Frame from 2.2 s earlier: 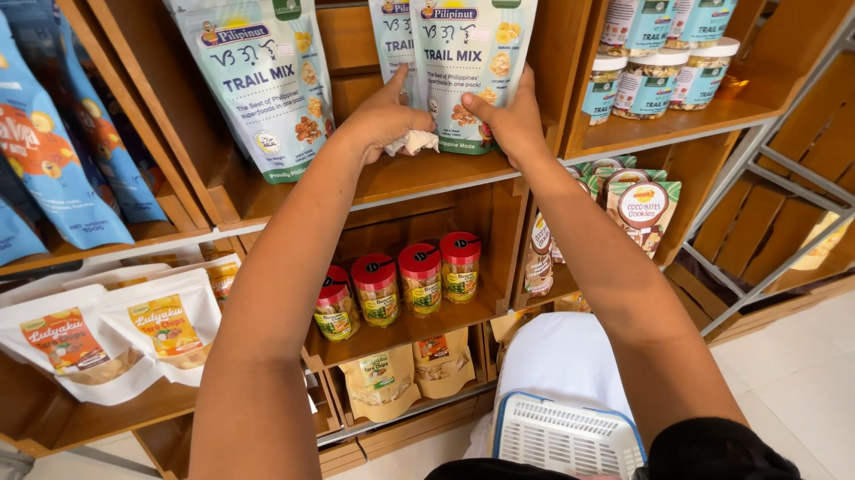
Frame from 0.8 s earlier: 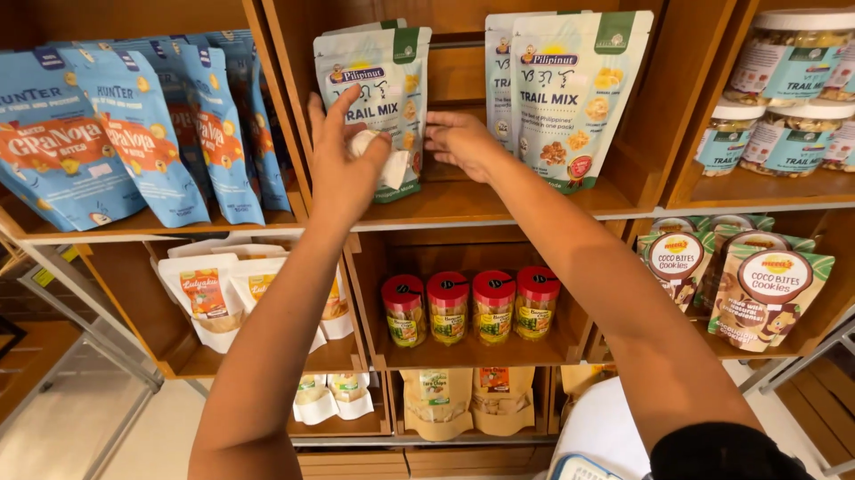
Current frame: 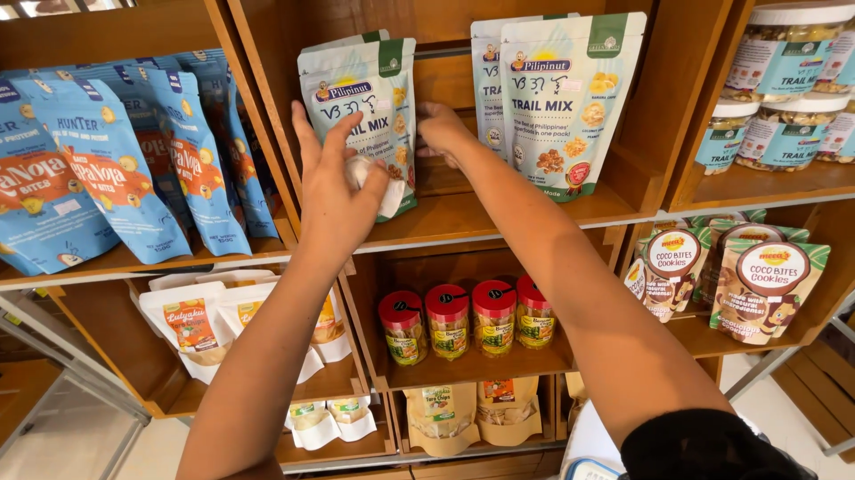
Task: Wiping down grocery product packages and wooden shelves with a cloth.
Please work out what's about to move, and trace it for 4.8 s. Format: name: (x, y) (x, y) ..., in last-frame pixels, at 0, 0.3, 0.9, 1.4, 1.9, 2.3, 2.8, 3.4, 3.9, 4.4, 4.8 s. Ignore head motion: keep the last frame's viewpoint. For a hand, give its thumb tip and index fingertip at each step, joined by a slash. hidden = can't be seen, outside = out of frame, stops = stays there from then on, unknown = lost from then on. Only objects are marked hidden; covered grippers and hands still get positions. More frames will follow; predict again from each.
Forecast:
white wiping cloth: (381, 187) (375, 189) (371, 192) (377, 206) (431, 277) (492, 306) (534, 296) (548, 311) (513, 178) (499, 153) (510, 158)
Pilipinut trail mix pouch: (562, 107) (562, 107) (562, 107) (562, 107) (562, 107) (562, 107) (555, 159) (567, 156) (565, 133) (573, 114) (576, 115)
Pilipinut trail mix pouch: (361, 127) (370, 130) (362, 132) (360, 132) (379, 146) stops
Pilipinut trail mix pouch: (354, 40) (360, 42) (433, 110) (425, 111) (437, 126) stops
left hand: (378, 166)/(365, 114) (369, 165)/(343, 117) (364, 172)/(337, 124) (371, 185)/(357, 142) (429, 261)/(423, 213) (495, 284)/(505, 255) (532, 267)/(541, 233) (545, 279)/(549, 247) (516, 156)/(500, 138) (501, 136)/(492, 126) (510, 139)/(507, 142)
right hand: (413, 128)/(415, 109) (418, 136)/(418, 119) (458, 128)/(454, 129) (442, 126)/(439, 127) (455, 156)/(457, 130) (584, 189)/(581, 161) (574, 182)/(576, 161) (585, 205)/(581, 178) (593, 191)/(595, 157) (598, 184)/(613, 149) (602, 178)/(619, 138)

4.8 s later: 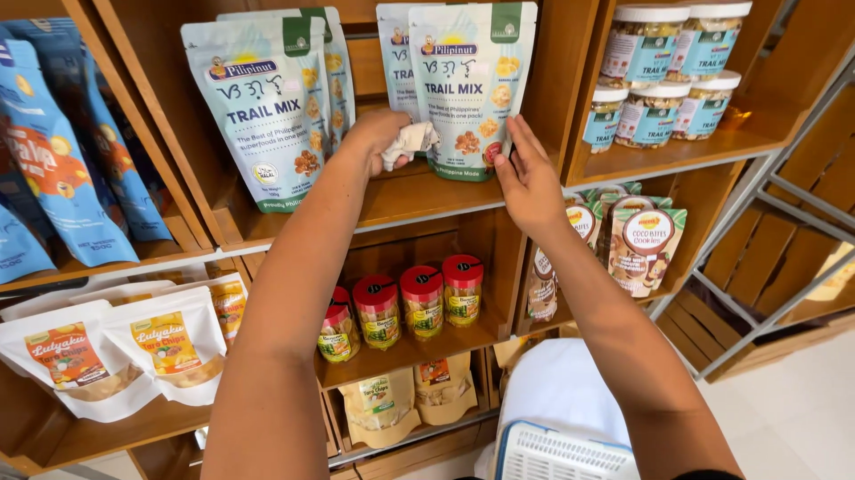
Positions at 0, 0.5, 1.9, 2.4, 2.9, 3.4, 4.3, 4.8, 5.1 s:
white wiping cloth: (412, 141) (400, 138) (283, 219) (294, 235) (280, 238) (339, 228) (262, 185) (275, 192) (277, 193)
Pilipinut trail mix pouch: (263, 115) (263, 115) (214, 128) (177, 132) (177, 132) (177, 132) (200, 117) (230, 120) (230, 125)
Pilipinut trail mix pouch: (337, 80) (337, 80) (337, 80) (337, 80) (337, 80) (337, 80) (312, 95) (335, 99) (341, 104)
left hand: (409, 121)/(408, 125) (390, 114)/(389, 105) (266, 199)/(233, 147) (280, 216)/(264, 172) (262, 216)/(246, 174) (318, 193)/(332, 176) (237, 158)/(207, 119) (250, 166)/(202, 118) (252, 164)/(196, 118)
right hand: (498, 155)/(509, 115) (509, 179)/(515, 139) (307, 157)/(304, 124) (348, 138)/(350, 113) (347, 139)/(349, 116) (473, 143)/(469, 111) (348, 121)/(346, 94) (367, 108)/(361, 110) (378, 105)/(375, 105)

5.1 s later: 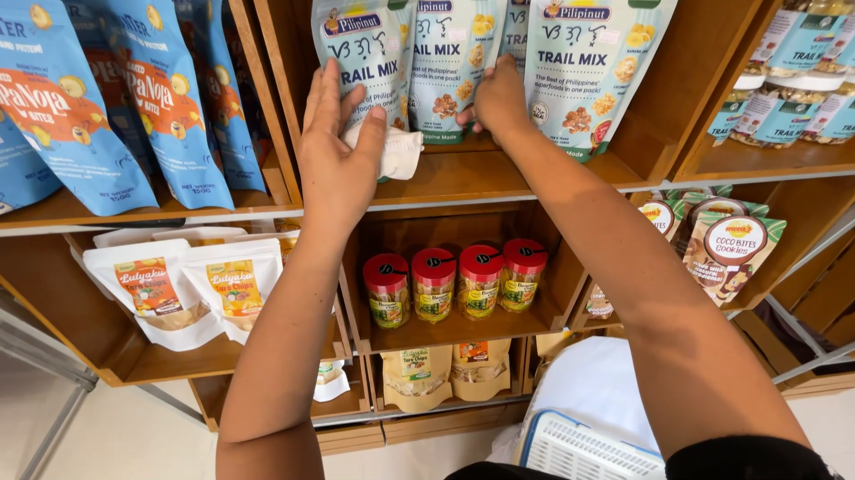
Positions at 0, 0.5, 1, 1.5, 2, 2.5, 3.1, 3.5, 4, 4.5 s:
white wiping cloth: (395, 151) (382, 153) (380, 147) (383, 160) (453, 165) (481, 149) (486, 151) (431, 217) (406, 224) (408, 222)
Pilipinut trail mix pouch: (453, 64) (446, 77) (456, 80) (462, 65) (473, 59) stops
left hand: (378, 118)/(333, 62) (363, 116)/(317, 62) (359, 110)/(326, 63) (364, 129)/(354, 89) (442, 127)/(443, 99) (476, 120)/(451, 106) (483, 122)/(462, 107) (417, 189)/(388, 138) (396, 197)/(377, 153) (402, 193)/(381, 143)
right hand: (491, 69)/(485, 69) (497, 74)/(489, 71) (505, 73)/(501, 68) (485, 102)/(519, 63) (519, 124)/(532, 82) (609, 108)/(671, 65) (588, 122)/(667, 62) (590, 139)/(663, 66) (569, 136)/(603, 79) (407, 97)/(414, 73)

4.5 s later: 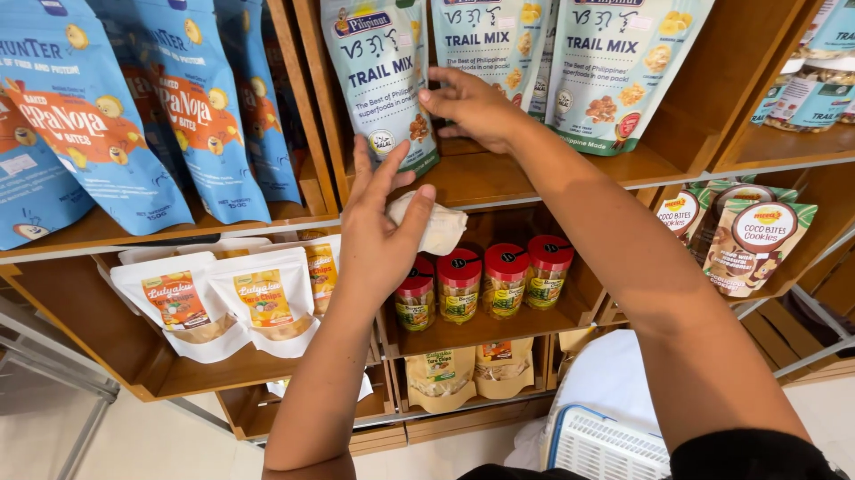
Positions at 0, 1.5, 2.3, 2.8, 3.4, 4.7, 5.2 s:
white wiping cloth: (436, 225) (442, 218) (473, 230) (575, 139) (588, 142) outside outside
Pilipinut trail mix pouch: (619, 67) (619, 67) (619, 67) (614, 71) (541, 145) stops
left hand: (429, 196)/(406, 145) (441, 187)/(430, 145) (472, 200)/(471, 165) (591, 103)/(560, 90) (594, 107)/(561, 92) outside outside
right hand: (425, 96)/(429, 71) (453, 70)/(444, 76) (477, 116)/(483, 74) (658, 129)/(663, 95) (681, 185)/(678, 142) outside outside

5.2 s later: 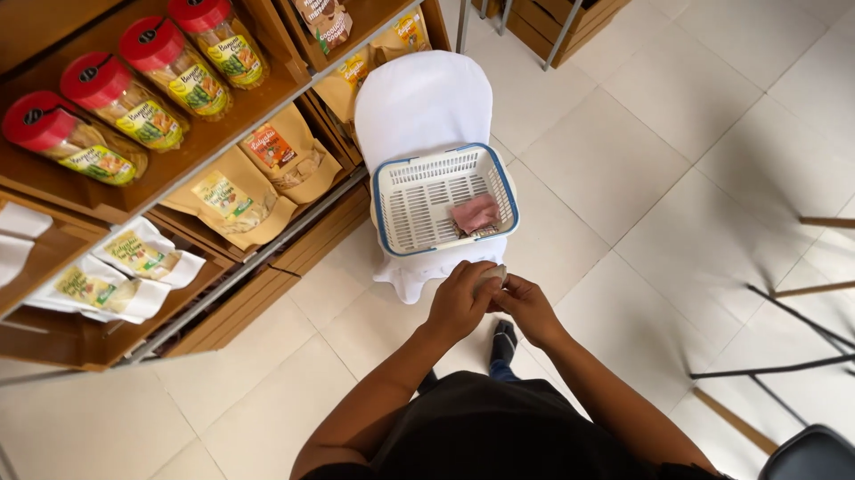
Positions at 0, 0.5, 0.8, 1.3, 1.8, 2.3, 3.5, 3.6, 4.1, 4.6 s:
white wiping cloth: (493, 276) (550, 238) (540, 219) (523, 196) (458, 208) (322, 224) (224, 122) (224, 126) (236, 148) (352, 201)
red-lidded banana chip jar: (222, 37) (222, 37) (222, 37) (222, 37) (222, 37) (222, 37) (206, 44) (208, 46) (285, 92) (402, 181)
left hand: (498, 282)/(495, 268) (563, 227)/(559, 230) (550, 208)/(546, 211) (552, 191)/(523, 180) (467, 214)/(450, 194) (327, 229)/(317, 208) (230, 125)/(210, 112) (228, 126)/(208, 113) (242, 153)/(221, 134) (350, 202)/(338, 187)
right hand: (488, 290)/(485, 289) (547, 252)/(542, 248) (536, 231)/(536, 235) (528, 195)/(523, 197) (475, 204)/(471, 201) (376, 229)/(375, 218) (198, 62)/(212, 32) (197, 66)/(214, 36) (275, 125)/(298, 90) (392, 200)/(411, 160)

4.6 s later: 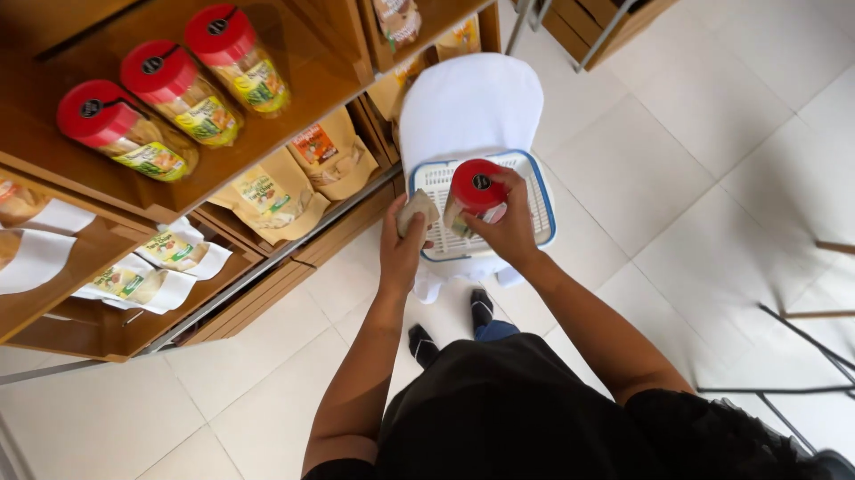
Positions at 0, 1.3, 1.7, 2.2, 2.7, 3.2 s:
white wiping cloth: (418, 211) (486, 184) (481, 186) (456, 208) (379, 222) (282, 262)
red-lidded banana chip jar: (474, 195) (502, 170) (499, 169) (514, 180) stops
left hand: (418, 213)/(402, 194) (492, 186)/(481, 171) (487, 190)/(472, 176) (468, 216)/(444, 201) (393, 235)/(367, 209) (293, 274)/(260, 242)
right hand: (462, 214)/(490, 175) (497, 182)/(504, 150) (494, 180)/(499, 155) (495, 193)/(506, 167) (436, 206)/(452, 166) (353, 221)/(364, 173)

